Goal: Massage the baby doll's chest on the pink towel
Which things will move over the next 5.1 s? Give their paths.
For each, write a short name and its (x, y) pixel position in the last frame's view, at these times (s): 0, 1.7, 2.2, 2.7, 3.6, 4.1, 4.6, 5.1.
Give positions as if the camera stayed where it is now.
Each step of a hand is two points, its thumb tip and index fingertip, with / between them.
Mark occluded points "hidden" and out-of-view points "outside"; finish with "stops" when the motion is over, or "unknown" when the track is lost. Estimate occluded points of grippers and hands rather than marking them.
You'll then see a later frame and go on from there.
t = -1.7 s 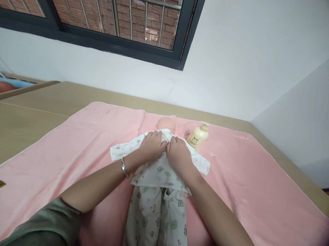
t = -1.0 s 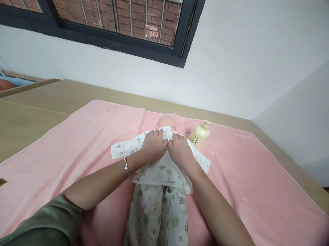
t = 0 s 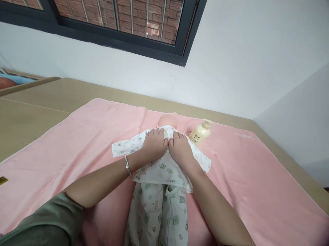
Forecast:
right hand: (172, 138)/(170, 139) (170, 139)/(170, 133) (171, 138)/(170, 136) (171, 137)/(174, 131) (162, 142)/(162, 131) (161, 142)/(164, 130) (202, 132)/(194, 117) (202, 130)/(201, 117)

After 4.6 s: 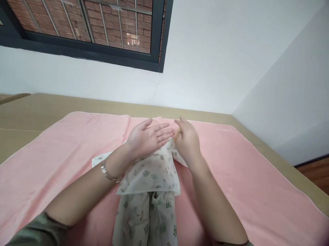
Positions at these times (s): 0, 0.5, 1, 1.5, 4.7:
left hand: (155, 118)/(169, 124) (168, 109)/(176, 114) (149, 121)/(162, 125) (134, 117)/(148, 117) unknown
right hand: (179, 132)/(171, 119) (181, 130)/(180, 118) (179, 130)/(180, 120) (182, 125)/(183, 116) outside/(101, 179)

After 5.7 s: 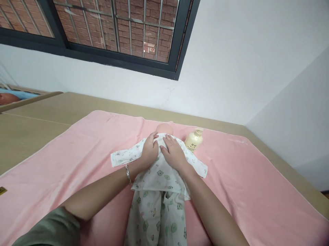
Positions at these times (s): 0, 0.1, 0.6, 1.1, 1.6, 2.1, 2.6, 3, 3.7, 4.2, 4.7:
left hand: (155, 140)/(158, 132) (155, 142)/(157, 133) (156, 143)/(159, 136) (161, 146)/(162, 139) (162, 146)/(160, 138) (161, 143)/(160, 140) (162, 146)/(161, 142) (162, 147)/(159, 141) (162, 148)/(159, 141) (162, 145)/(159, 144) (162, 145)/(159, 143)
right hand: (161, 145)/(162, 137) (164, 144)/(168, 137) (165, 143)/(166, 136) (165, 144)/(169, 138) (168, 145)/(167, 148) (167, 145)/(170, 141) (168, 142)/(170, 142) stops

